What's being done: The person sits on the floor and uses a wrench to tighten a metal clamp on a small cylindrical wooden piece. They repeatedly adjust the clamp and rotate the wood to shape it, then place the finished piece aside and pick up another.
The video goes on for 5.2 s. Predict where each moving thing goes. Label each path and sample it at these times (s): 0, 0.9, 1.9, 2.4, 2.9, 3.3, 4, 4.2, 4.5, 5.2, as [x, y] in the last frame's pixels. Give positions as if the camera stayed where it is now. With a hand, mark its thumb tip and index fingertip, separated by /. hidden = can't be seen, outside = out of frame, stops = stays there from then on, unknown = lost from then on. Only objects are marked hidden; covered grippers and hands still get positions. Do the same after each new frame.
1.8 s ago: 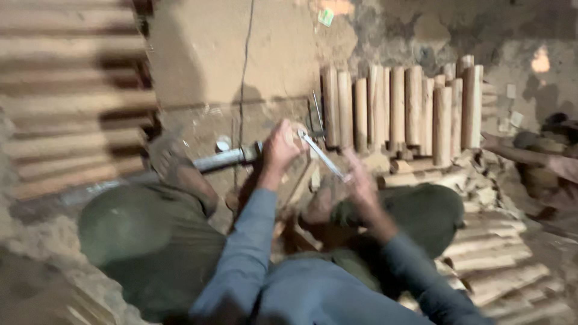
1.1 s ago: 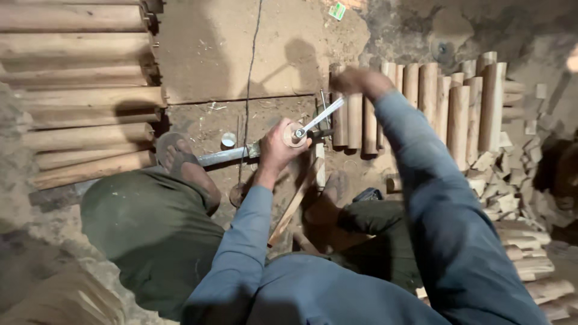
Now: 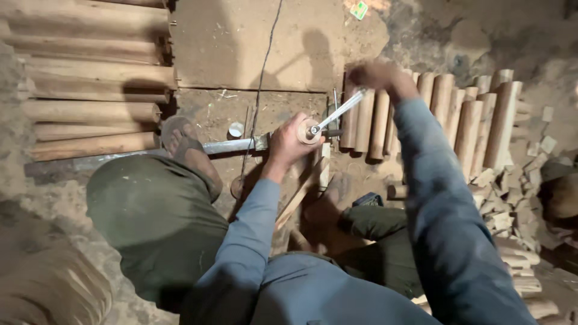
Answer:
long steel ring spanner: [338, 112] [320, 112] [326, 112] [315, 152] [329, 108] [352, 138] [353, 161] [346, 158] stops
short open-ended wrench: hidden hidden hidden hidden hidden hidden [273, 193] [273, 193] [273, 193] [285, 181]
short wooden cylinder with bolt: [308, 132] [308, 131] [314, 133] [315, 126] [315, 131] [318, 132] [318, 139] [311, 135] stops
left hand: [324, 138]/[310, 121] [324, 136]/[310, 121] [326, 136]/[312, 123] [327, 130]/[313, 119] [324, 139]/[313, 123] [332, 141]/[319, 124] [319, 151]/[324, 112] [291, 122]/[293, 106] [295, 107]/[297, 87] [282, 140]/[279, 121]
right hand: [349, 81]/[342, 82] [322, 36]/[317, 32] [334, 41]/[327, 35] [290, 203]/[274, 192] [318, 31]/[318, 30] [380, 126]/[381, 146] [384, 155]/[356, 168] [361, 155]/[350, 165] [278, 187]/[276, 183] [268, 186]/[266, 184]

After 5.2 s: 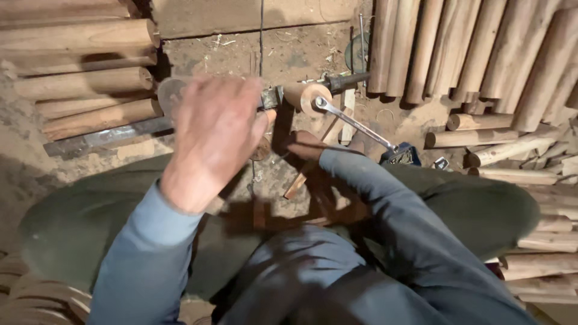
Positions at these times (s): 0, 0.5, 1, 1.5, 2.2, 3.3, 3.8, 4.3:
long steel ring spanner: [356, 125] [364, 114] [379, 82] [357, 107] [376, 126] [322, 142] [300, 138] [299, 141]
short open-ended wrench: [306, 141] [315, 131] [298, 113] [309, 114] [310, 86] [306, 93] [308, 97] [309, 112]
left hand: [264, 114]/[256, 89] [330, 163]/[328, 166] [305, 129]/[318, 144] [308, 114]/[318, 130] [318, 118]/[325, 116] [298, 90]/[322, 115] [296, 93]/[318, 123] [325, 104]/[325, 124]
right hand: [290, 146]/[289, 144] [381, 110]/[381, 107] [389, 87]/[380, 94] [345, 127]/[345, 129] [379, 127]/[359, 133] [325, 132]/[317, 136] [311, 124]/[293, 133] [295, 151]/[277, 168]

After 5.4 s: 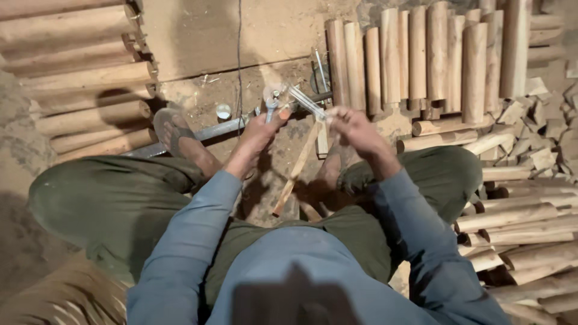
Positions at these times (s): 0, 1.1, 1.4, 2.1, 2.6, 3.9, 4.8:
long steel ring spanner: [308, 103] [264, 134] [266, 133] [267, 135] [269, 135] [269, 136] [268, 131]
short open-ended wrench: [270, 108] [242, 95] [242, 93] [244, 94] [246, 93] [246, 92] [240, 89]
left hand: [285, 116]/[283, 129] [253, 90]/[261, 102] [254, 90]/[261, 102] [260, 93]/[266, 104] [259, 94]/[266, 105] [259, 92]/[265, 105] [253, 91]/[259, 100]
right hand: [330, 123]/[325, 125] [270, 97]/[265, 88] [271, 97]/[271, 88] [271, 98]/[272, 90] [272, 99]/[270, 90] [272, 100]/[274, 96] [273, 88]/[275, 80]

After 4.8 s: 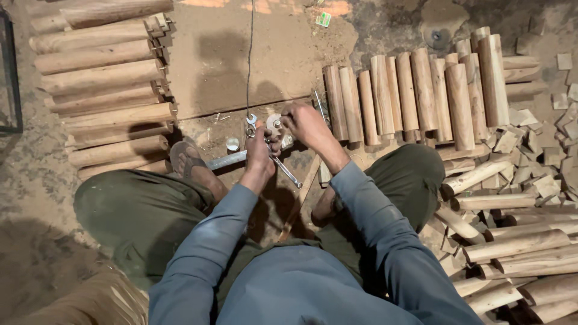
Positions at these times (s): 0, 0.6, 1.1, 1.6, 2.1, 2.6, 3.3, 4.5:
long steel ring spanner: [275, 160] [275, 162] [276, 163] [275, 163] [275, 164] [277, 165] [278, 165] [261, 126]
left hand: [263, 126]/[268, 133] [263, 125]/[270, 136] [267, 127]/[272, 136] [264, 126]/[272, 136] [265, 128]/[272, 137] [266, 129]/[272, 138] [267, 128]/[273, 138] [268, 113]/[265, 124]
right hand: [280, 121]/[281, 115] [278, 129]/[274, 119] [277, 132]/[277, 123] [283, 129]/[276, 118] [281, 130]/[275, 117] [275, 134]/[274, 124] [276, 133]/[277, 125] [307, 99]/[316, 98]

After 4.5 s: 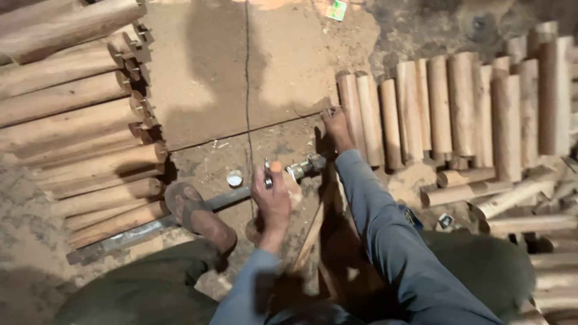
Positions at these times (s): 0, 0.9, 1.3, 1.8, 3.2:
long steel ring spanner: [268, 180] [271, 178] [267, 173] [272, 167] [285, 239]
short open-ended wrench: [266, 168] [270, 166] [267, 161] [272, 155] hidden
short wooden cylinder with bolt: [290, 190] [296, 197] [292, 188] [295, 184] [83, 44]
thin metal clamp handle rod: [330, 113] hidden hidden [350, 180] hidden
left hand: [276, 164]/[273, 175] [284, 166]/[276, 174] [280, 162]/[274, 169] [280, 161]/[276, 165] [319, 297]/[315, 297]
right hand: [319, 108]/[330, 105] [359, 176]/[362, 175] [336, 139]/[339, 139] [362, 176]/[363, 183] [173, 56]/[180, 46]

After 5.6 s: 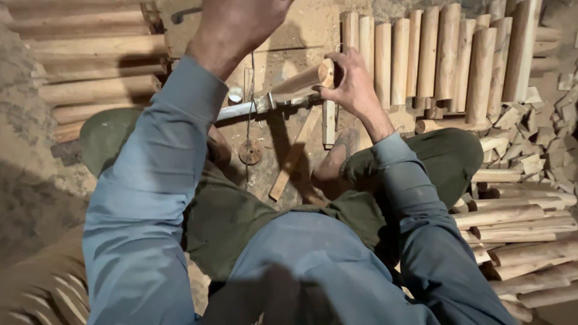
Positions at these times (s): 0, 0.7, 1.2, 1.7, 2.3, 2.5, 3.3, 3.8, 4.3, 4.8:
long steel ring spanner: hidden [218, 23] [230, 41] [258, 71] [300, 62] [298, 61] [298, 57] [298, 60] [266, 4] [274, 16]
short open-ended wrench: hidden [318, 6] [321, 33] [319, 38] [309, 52] [306, 50] [306, 47] [306, 51] outside outside
long wooden cylinder with drilled end: [305, 79] [300, 85] [293, 88] [302, 89] [303, 94] [303, 90] [305, 86] [301, 98] [347, 73] [322, 80]
right hand: [324, 90]/[333, 59] [302, 85]/[316, 62] [303, 99]/[301, 67] [297, 100]/[294, 74] [338, 87]/[340, 85] [330, 87]/[333, 82] [367, 89]/[352, 97] [285, 107]/[299, 80] [337, 67]/[348, 49] [323, 76]/[334, 67]

